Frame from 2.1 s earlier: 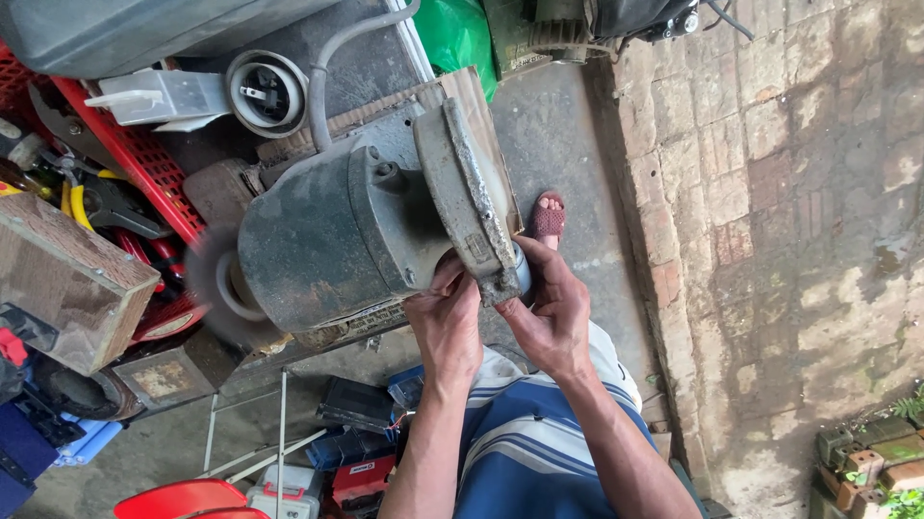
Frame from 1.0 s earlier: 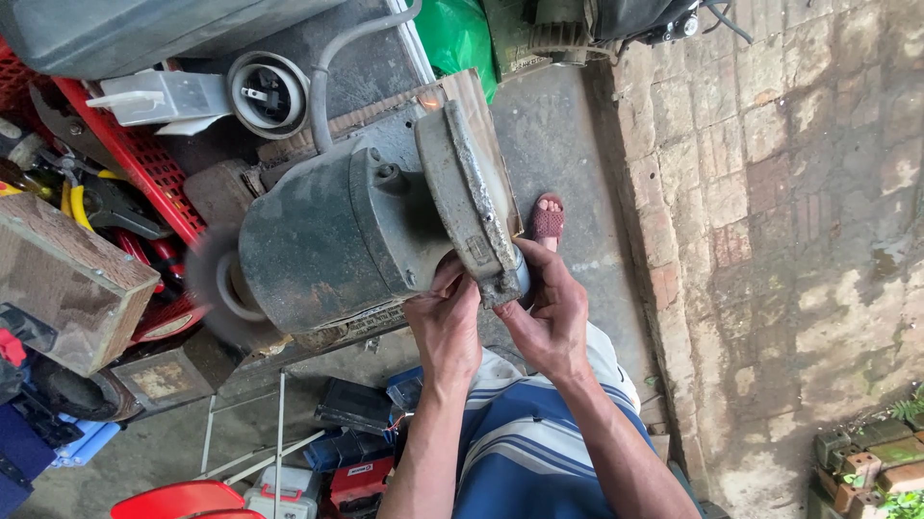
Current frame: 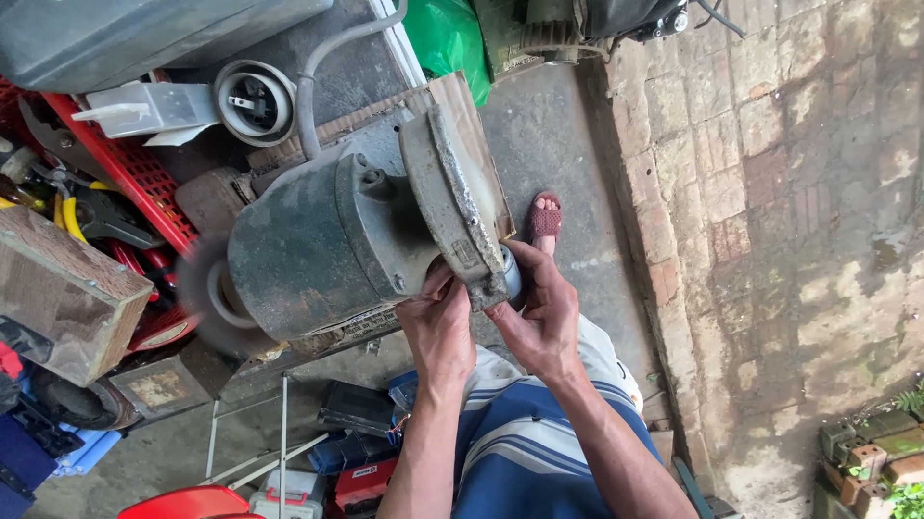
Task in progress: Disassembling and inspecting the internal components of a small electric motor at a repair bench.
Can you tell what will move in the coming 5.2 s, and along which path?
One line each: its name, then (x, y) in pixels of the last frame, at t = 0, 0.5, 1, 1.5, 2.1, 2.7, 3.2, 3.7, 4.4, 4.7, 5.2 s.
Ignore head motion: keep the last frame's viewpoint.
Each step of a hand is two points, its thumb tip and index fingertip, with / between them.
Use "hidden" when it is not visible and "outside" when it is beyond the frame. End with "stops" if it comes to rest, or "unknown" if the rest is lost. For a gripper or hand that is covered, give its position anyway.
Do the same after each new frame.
small silver cylindrical DC motor: (510, 275) (501, 283) (504, 292) (502, 302) (511, 289) (511, 282) (513, 285) (515, 287) (513, 287) (512, 287) (526, 298)
left hand: (478, 267)/(477, 256) (477, 281)/(479, 264) (498, 305)/(499, 292) (496, 309)/(504, 306) (493, 282)/(489, 278) (471, 269)/(479, 261) (472, 272)/(480, 257) (470, 270)/(477, 256) (472, 271)/(480, 255) (474, 266)/(480, 251) (454, 291)/(450, 285)
right hand: (478, 301)/(507, 243) (480, 308)/(507, 251) (481, 316)/(504, 270) (484, 332)/(505, 278) (482, 308)/(517, 257) (486, 299)/(520, 250) (487, 296)/(523, 249) (483, 294)/(519, 249) (478, 294)/(517, 247) (479, 294)/(518, 248) (507, 319)/(542, 274)

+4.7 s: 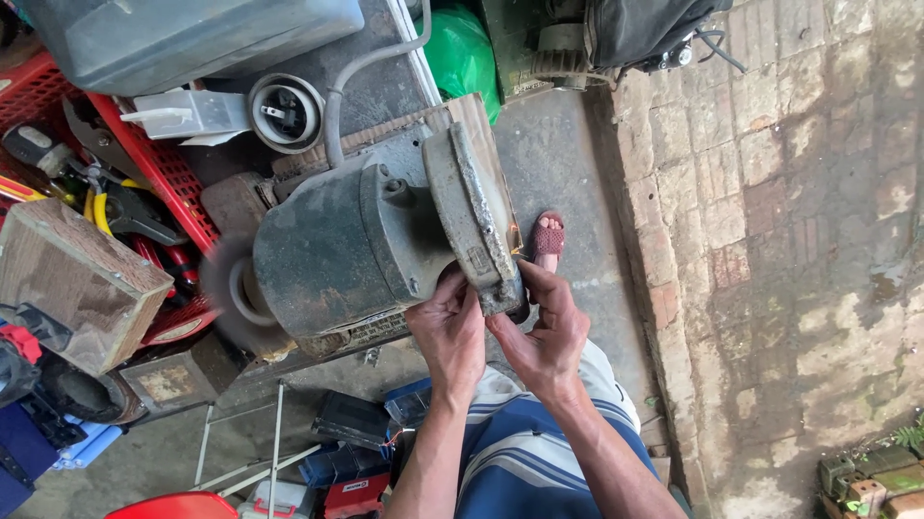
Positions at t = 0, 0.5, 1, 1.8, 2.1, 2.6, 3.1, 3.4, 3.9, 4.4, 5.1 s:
small silver cylindrical DC motor: (520, 297) (532, 309) (533, 355) (523, 306) (519, 300) (519, 292) (520, 292) (519, 294) (517, 292) (530, 372) (453, 481)
left hand: (483, 275)/(490, 262) (462, 300)/(458, 294) (432, 296)/(417, 301) (521, 324)/(505, 291) (516, 306)/(495, 271) (510, 307)/(492, 267) (513, 305)/(495, 270) (512, 306)/(492, 270) (514, 305)/(497, 274) (543, 391)/(529, 373) outside
right hand: (487, 303)/(526, 260) (513, 329)/(548, 286) (515, 384)/(551, 336) (504, 317)/(536, 278) (497, 299)/(523, 262) (491, 297)/(525, 255) (490, 298)/(527, 256) (488, 299)/(525, 258) (490, 301)/(528, 259) (529, 392)/(548, 357) (481, 479)/(485, 430)

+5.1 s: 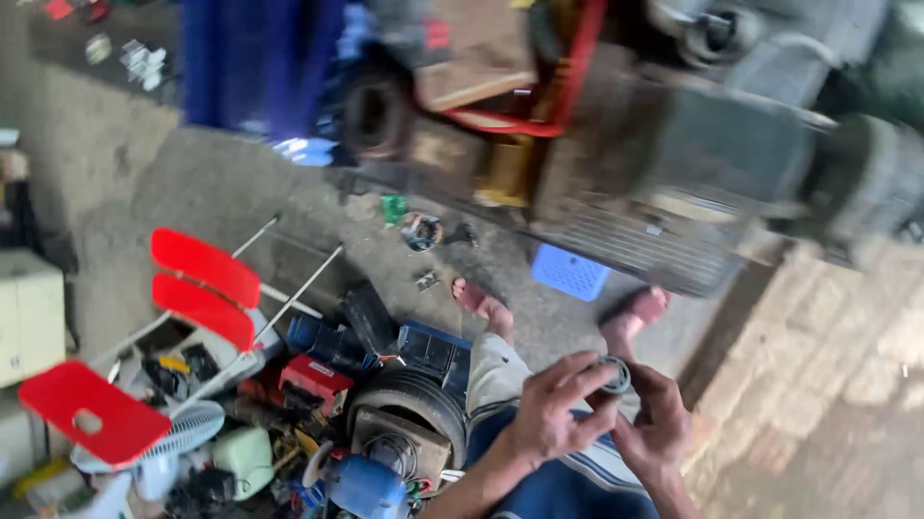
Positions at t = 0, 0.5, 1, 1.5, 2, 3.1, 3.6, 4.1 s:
small silver cylindrical DC motor: (612, 378) (275, 389) (80, 305) (29, 146) (44, 133) (87, 135) (41, 58) (118, 47)
left hand: (613, 393)/(612, 368) (299, 395)/(290, 365) (85, 311)/(87, 290) outside outside unknown
right hand: (601, 402)/(631, 370) (272, 413)/(265, 383) (118, 332)/(109, 274) (8, 155)/(34, 143) (22, 134)/(38, 133) (67, 125)/(88, 125) (28, 68)/(51, 52) (121, 68)/(124, 57)

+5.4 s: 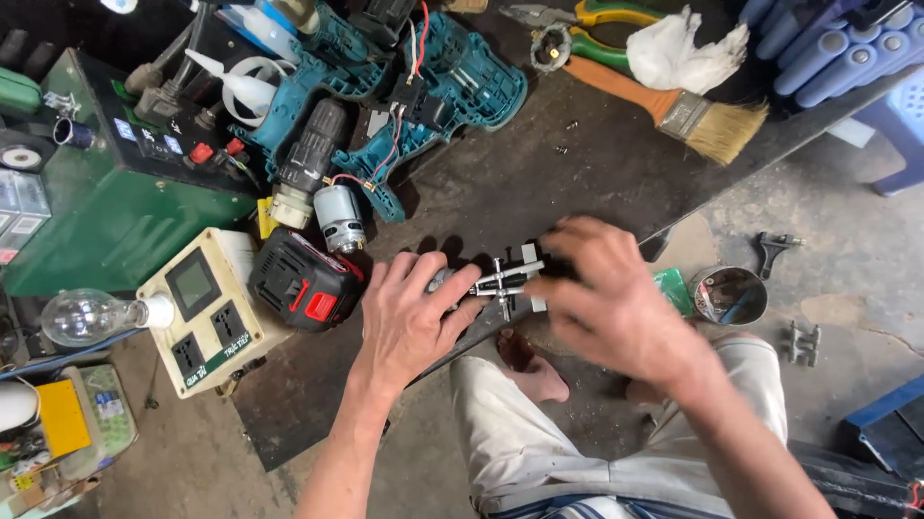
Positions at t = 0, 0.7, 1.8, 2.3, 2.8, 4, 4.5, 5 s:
small silver cylindrical DC motor: (442, 283) (449, 300) hidden hidden hidden hidden hidden hidden
small metal gear puller with T-handle: (510, 281) (498, 282) (515, 304) (515, 319) (517, 319) (518, 317) (523, 315) (529, 338)
left hand: (483, 296)/(475, 272) (483, 308)/(470, 260) (486, 319)/(484, 285) (489, 319)/(484, 290) (484, 317)/(484, 290) (485, 314)/(485, 292) (496, 319)/(495, 285) (491, 315)/(506, 296)
right hand: (555, 294)/(533, 280) (512, 293)/(505, 285) (518, 318)/(520, 312) (564, 329)/(556, 314) (567, 328)/(554, 316) (573, 330)/(559, 310) (580, 323)/(563, 312) (585, 371)/(568, 345)

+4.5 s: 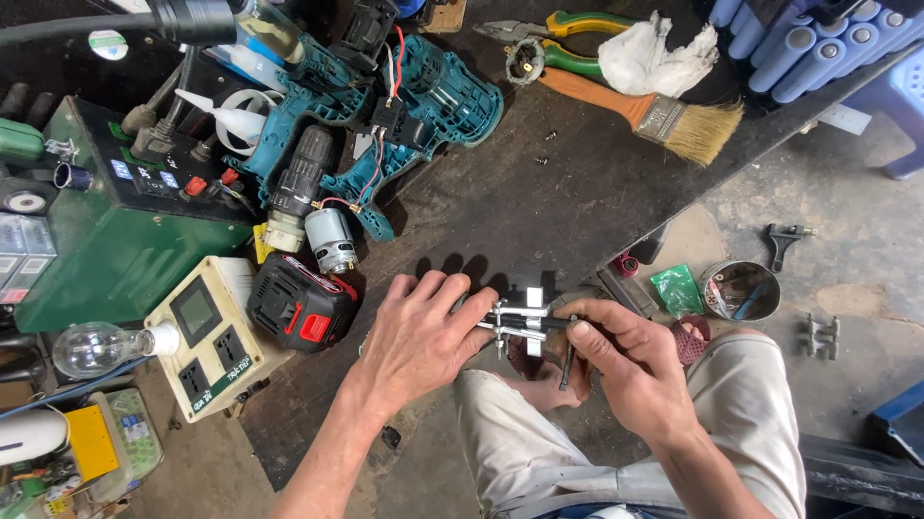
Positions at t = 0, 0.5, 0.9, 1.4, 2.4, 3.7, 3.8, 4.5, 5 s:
small metal gear puller with T-handle: (521, 321) (532, 345) (533, 341) (537, 336) (539, 336) stops
left hand: (492, 327)/(489, 293) (487, 324)/(500, 304) (490, 324)/(502, 304) (498, 325)/(503, 301) (512, 330)/(505, 300) (505, 325)/(509, 301) (506, 325)/(509, 301) (516, 323)/(511, 297) (512, 319)/(509, 299)
right hand: (575, 327)/(557, 317) (582, 375)/(565, 350) (587, 367)/(573, 345) (587, 361)/(575, 345) (581, 350)/(563, 330) (603, 344)/(579, 314) (602, 360)/(598, 323) (585, 376)/(597, 337) (594, 375)/(596, 336)

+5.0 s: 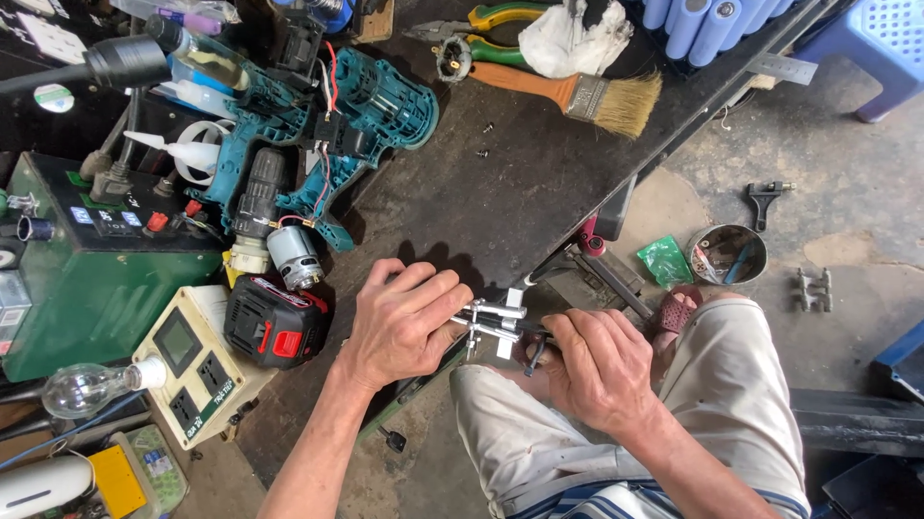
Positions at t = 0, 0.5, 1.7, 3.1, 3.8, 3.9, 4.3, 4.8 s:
small metal gear puller with T-handle: (500, 321) (496, 322) (495, 314) (495, 313) (492, 301) stops
left hand: (470, 312)/(467, 293) (468, 311)/(467, 294) (467, 317)/(460, 293) (467, 311)/(463, 294) (472, 310)/(463, 290) (472, 308)/(460, 292) (472, 313)/(476, 281) (472, 317)/(501, 263)
right hand: (548, 357)/(551, 319) (537, 348)/(537, 324) (537, 326)/(533, 310) (524, 326)/(519, 297) (519, 313)/(513, 283) (519, 314)/(512, 283) (509, 314)/(504, 282) (509, 319)/(509, 280)

